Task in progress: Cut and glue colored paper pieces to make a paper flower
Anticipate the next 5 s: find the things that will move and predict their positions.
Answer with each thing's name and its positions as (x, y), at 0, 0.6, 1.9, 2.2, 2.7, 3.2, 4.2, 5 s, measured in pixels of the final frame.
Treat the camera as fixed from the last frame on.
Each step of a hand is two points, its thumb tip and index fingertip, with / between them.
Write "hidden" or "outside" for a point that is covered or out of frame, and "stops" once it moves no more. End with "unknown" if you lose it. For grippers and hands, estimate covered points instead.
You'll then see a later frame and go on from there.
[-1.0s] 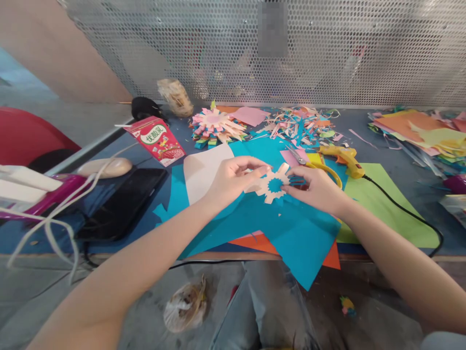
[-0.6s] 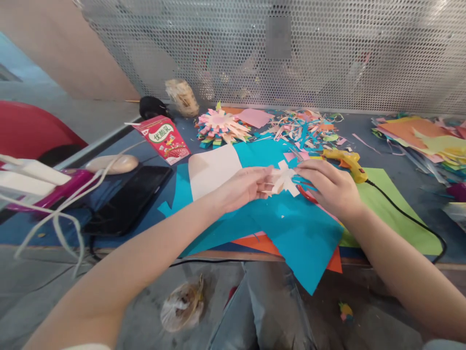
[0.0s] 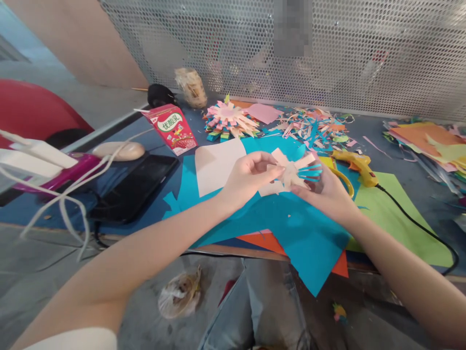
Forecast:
pale pink paper flower ring: (290, 173) (291, 172) (296, 181) (297, 175) (295, 178) (294, 179) (291, 184) (290, 185)
left hand: (287, 170)/(279, 168) (287, 172)/(280, 166) (281, 181)/(277, 184) (279, 182)/(282, 183) (288, 176)/(289, 171) (285, 174)/(285, 173) (287, 173)/(287, 176) (287, 165)/(286, 175)
right hand: (290, 185)/(298, 165) (286, 184)/(295, 182) (319, 160)/(309, 169) (305, 174)/(310, 174) (305, 183)/(304, 182) (303, 184)/(303, 184) (300, 186)/(301, 186) (298, 187)/(300, 187)

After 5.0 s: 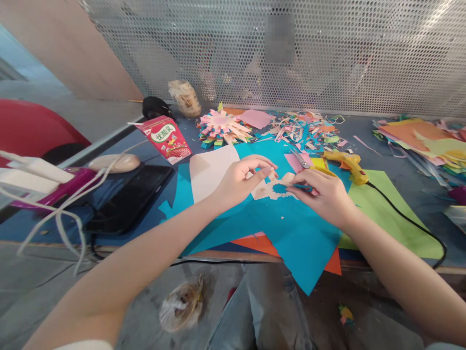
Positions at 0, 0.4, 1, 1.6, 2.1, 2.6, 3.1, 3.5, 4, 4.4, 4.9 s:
pale pink paper flower ring: (280, 187) (280, 187) (279, 187) (281, 186) (284, 181) (279, 178) (278, 178) (277, 171) (275, 181) stops
left hand: (275, 168)/(276, 178) (276, 176)/(275, 176) (276, 175)/(274, 176) (271, 162)/(273, 162) (282, 189)/(279, 179) (266, 175)/(271, 171) (268, 174)/(269, 172) (273, 176)/(266, 176) (270, 174)/(271, 168) (247, 199)/(257, 189) (239, 201)/(257, 190)
right hand: (288, 189)/(290, 188) (289, 188)/(291, 188) (288, 189)/(290, 189) (289, 184)/(293, 183) (294, 183)/(295, 182) (297, 188)/(288, 184) (295, 189)/(284, 185) (323, 153)/(318, 152) (294, 185)/(290, 177) (278, 213)/(261, 200) (272, 207)/(259, 203)

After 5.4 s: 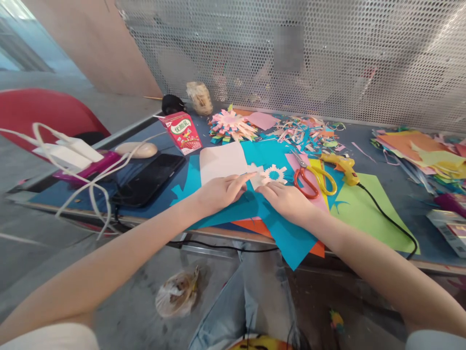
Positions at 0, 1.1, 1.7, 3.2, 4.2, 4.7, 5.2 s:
left hand: (243, 189)/(256, 176) (263, 195)/(274, 170) (271, 201)/(298, 215) (265, 198)/(281, 173) (269, 209)/(297, 236) (268, 207)/(290, 234) unknown
right hand: (267, 195)/(259, 192) (275, 187)/(266, 174) (280, 185)/(273, 172) (280, 190)/(271, 180) (280, 190)/(270, 179) (278, 192)/(268, 179) (281, 194)/(269, 177)

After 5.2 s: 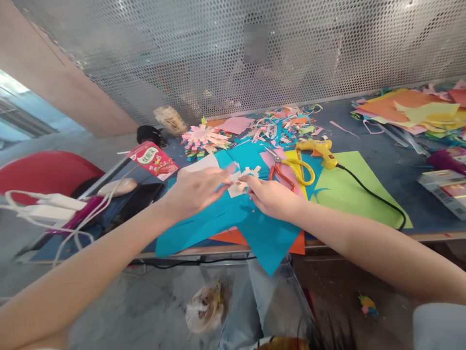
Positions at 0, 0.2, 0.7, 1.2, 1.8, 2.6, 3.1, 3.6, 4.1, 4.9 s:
pale pink paper flower ring: (250, 174) (249, 176) (248, 177) (242, 176) (237, 176) (238, 177) (238, 175) (238, 175) (236, 181) (218, 191)
right hand: (256, 195)/(241, 181) (251, 197)/(236, 185) (239, 207)/(230, 207) (235, 209)/(239, 211) (240, 196)/(236, 200) (235, 208)/(239, 209) (237, 202)/(243, 205) (238, 194)/(233, 195) (251, 184)/(250, 186) (253, 241)/(252, 241)

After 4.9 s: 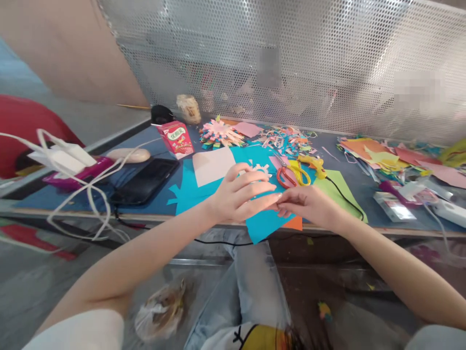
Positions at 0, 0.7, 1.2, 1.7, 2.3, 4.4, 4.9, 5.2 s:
pale pink paper flower ring: (259, 169) (259, 169) (260, 172) (262, 167) (261, 154) (268, 164) stops
small notched pale pink paper piece: (248, 176) (248, 176) (248, 176) (248, 176) (248, 176) (251, 147) (240, 136) (244, 138)
red-handled scissors: (285, 174) (285, 174) (285, 174) (285, 174) (285, 174) (282, 160) (284, 161) (281, 166)
left hand: (271, 202)/(273, 204) (266, 196)/(272, 199) (262, 171)/(257, 162) (261, 165)/(262, 156) (260, 154)/(254, 142) (255, 157)/(248, 138) (247, 143)/(244, 147) (252, 141)/(245, 153)
right hand: (278, 208)/(274, 209) (298, 205)/(300, 213) unknown

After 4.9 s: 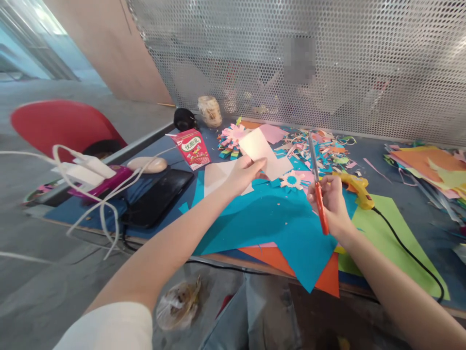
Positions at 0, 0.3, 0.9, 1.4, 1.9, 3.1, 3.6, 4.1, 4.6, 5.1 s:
small notched pale pink paper piece: (262, 154) (266, 157) (248, 141) (250, 142) (251, 142) (258, 149) (259, 149) (241, 146) (225, 142) (246, 146)
red-handled scissors: (318, 189) (312, 193) (309, 196) (306, 201) (306, 201) (308, 202) (311, 201) (291, 199) (275, 198) hidden
left hand: (270, 160)/(266, 165) (276, 161)/(266, 174) (269, 155)/(261, 162) (269, 160)/(264, 164) (270, 161)/(265, 163) (276, 167)/(266, 177) (276, 167)/(268, 174) (256, 158)/(254, 161) (244, 152)/(244, 155) (257, 158)/(255, 163)
right hand: (302, 197)/(320, 187) (300, 201)/(314, 192) (300, 209)/(309, 199) (298, 213)/(307, 202) (299, 212)/(311, 204) (299, 209)/(310, 206) (299, 205)/(312, 203) unknown

